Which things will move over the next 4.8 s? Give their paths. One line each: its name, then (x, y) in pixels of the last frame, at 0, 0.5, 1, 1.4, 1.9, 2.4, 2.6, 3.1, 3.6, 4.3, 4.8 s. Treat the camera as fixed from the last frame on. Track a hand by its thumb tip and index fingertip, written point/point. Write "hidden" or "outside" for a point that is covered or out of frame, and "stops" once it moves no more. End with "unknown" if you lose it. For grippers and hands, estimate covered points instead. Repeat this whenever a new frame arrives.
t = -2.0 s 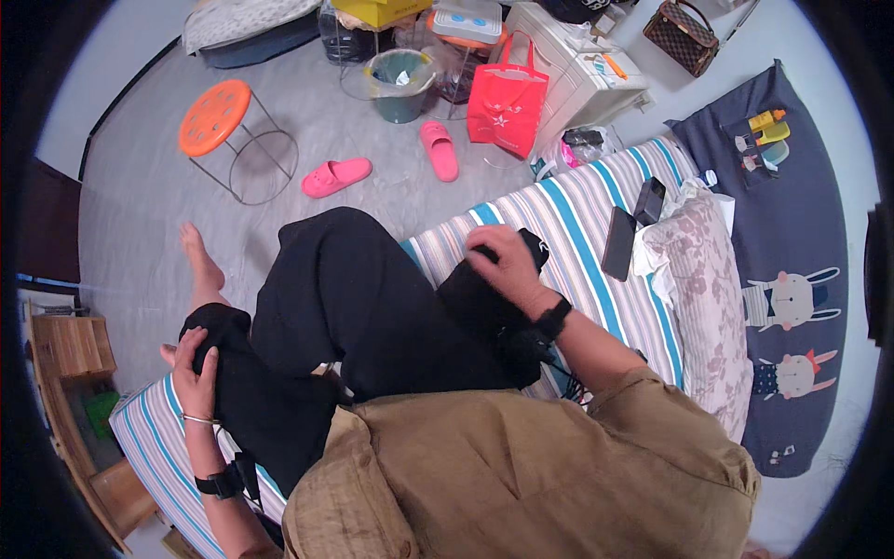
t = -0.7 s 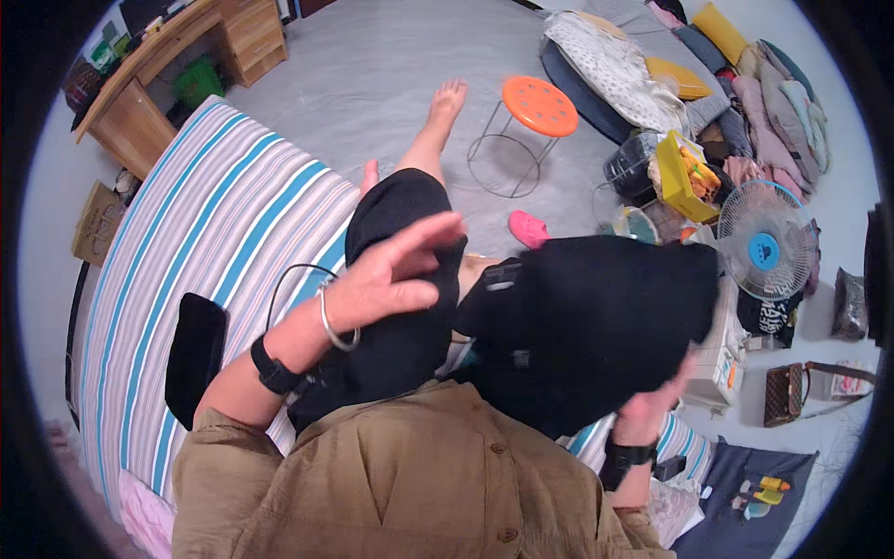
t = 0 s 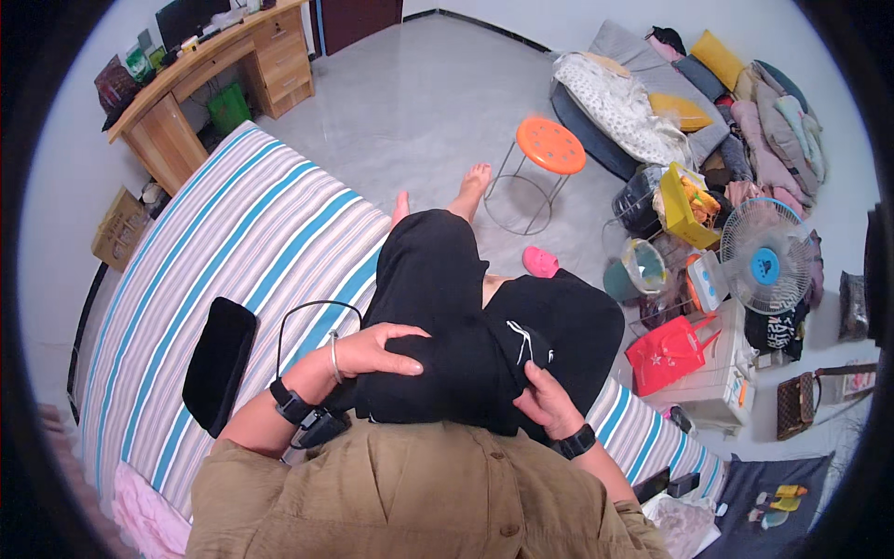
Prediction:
folded black garment with white drawstring: (461, 366) (456, 424) (434, 489) (452, 477) (513, 437) (500, 397) (491, 388) (493, 351) (496, 347) (523, 339) (533, 333)
left hand: (421, 371)/(433, 343) (410, 452)/(422, 407) (365, 523)/(392, 470) (316, 372)/(325, 342) (444, 290)/(439, 304) (437, 289)/(423, 287) (441, 271)/(438, 239) (470, 358)/(486, 309) (474, 362)/(499, 313) (494, 326)/(492, 307) (500, 315)/(492, 302)
right hand: (536, 346)/(508, 357) (529, 415)/(511, 408) (504, 489)/(487, 438) (518, 499)/(498, 446) (565, 448)/(553, 415) (551, 417)/(533, 386) (541, 403)/(526, 379) (534, 370)/(520, 350) (544, 364)/(523, 355) (552, 348)/(525, 346) (567, 346)/(530, 344)

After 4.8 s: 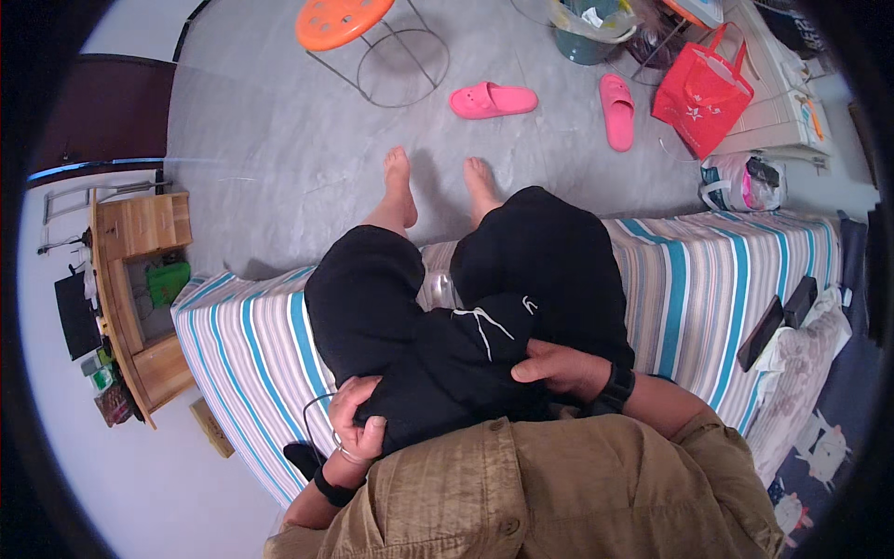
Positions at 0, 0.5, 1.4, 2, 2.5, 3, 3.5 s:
folded black garment with white drawstring: (454, 370) (449, 373) (458, 404) (558, 381) (550, 389) (552, 399) (554, 390)
tan woven basket with purple trim: (439, 289) (439, 289) (439, 289) hidden hidden (324, 364) (315, 360)
left hand: (385, 418)/(376, 383) (390, 414)/(380, 381) (336, 404)/(351, 382) (332, 320)/(353, 315) (330, 324)/(344, 317) (294, 342)/(321, 331) (296, 369)/(293, 349)
right hand: (508, 369)/(475, 355) (504, 372)/(474, 350) (523, 394)/(509, 372) (636, 364)/(611, 344) (633, 361)/(603, 347) (635, 379)/(604, 358) (637, 369)/(606, 351)

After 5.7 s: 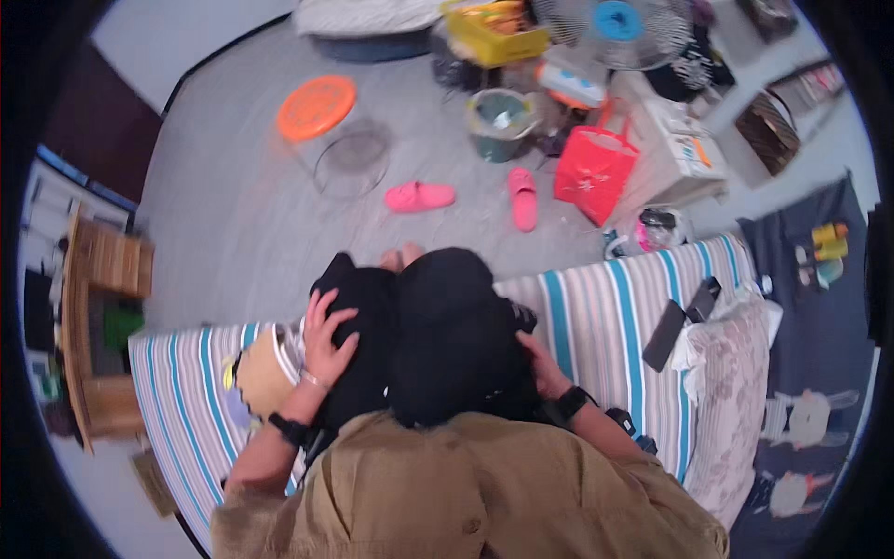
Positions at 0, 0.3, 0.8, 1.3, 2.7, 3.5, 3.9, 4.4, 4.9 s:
folded black garment with white drawstring: (461, 361) (460, 364) (465, 367) (466, 356) (396, 385) (466, 366) (463, 363) stops
left hand: (351, 345)/(349, 323) (353, 339)/(351, 317) (341, 336)/(338, 316) (343, 341)/(340, 319) (342, 354)/(336, 329) (358, 341)/(355, 315) stops
right hand: (518, 332)/(492, 337) (518, 330)/(495, 334) (521, 330)/(498, 335) (526, 327)/(504, 331) (437, 382)/(442, 359) (506, 356)/(492, 354) (503, 351)/(489, 353) stops

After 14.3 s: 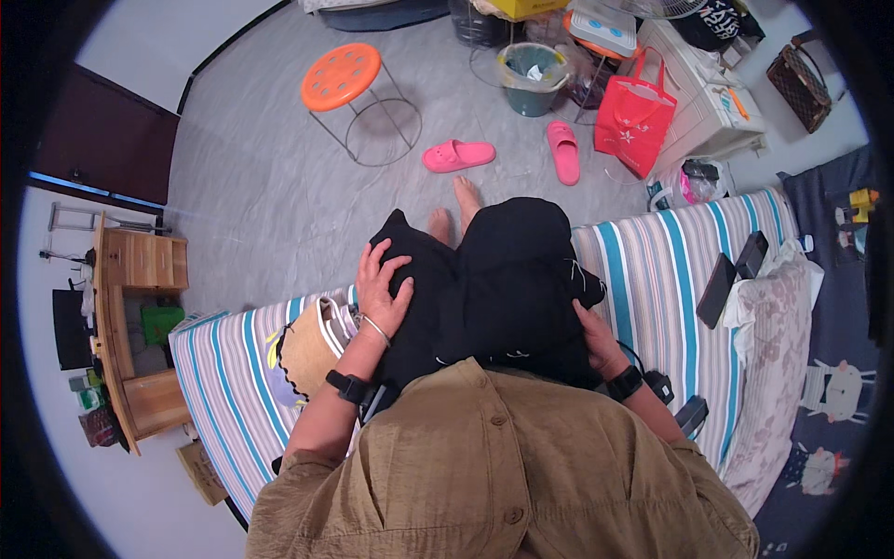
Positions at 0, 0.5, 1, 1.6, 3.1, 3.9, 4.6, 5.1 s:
folded black garment with white drawstring: (521, 310) (519, 312) (524, 310) (530, 306) (526, 307) (514, 310) (517, 298) (512, 292)
left hand: (407, 282)/(407, 261) (401, 260)/(388, 234) (393, 240)/(391, 223) (390, 230)/(386, 221) (387, 237)/(381, 227) (389, 242)/(378, 227) (381, 249)/(365, 233) (380, 250)/(366, 234)

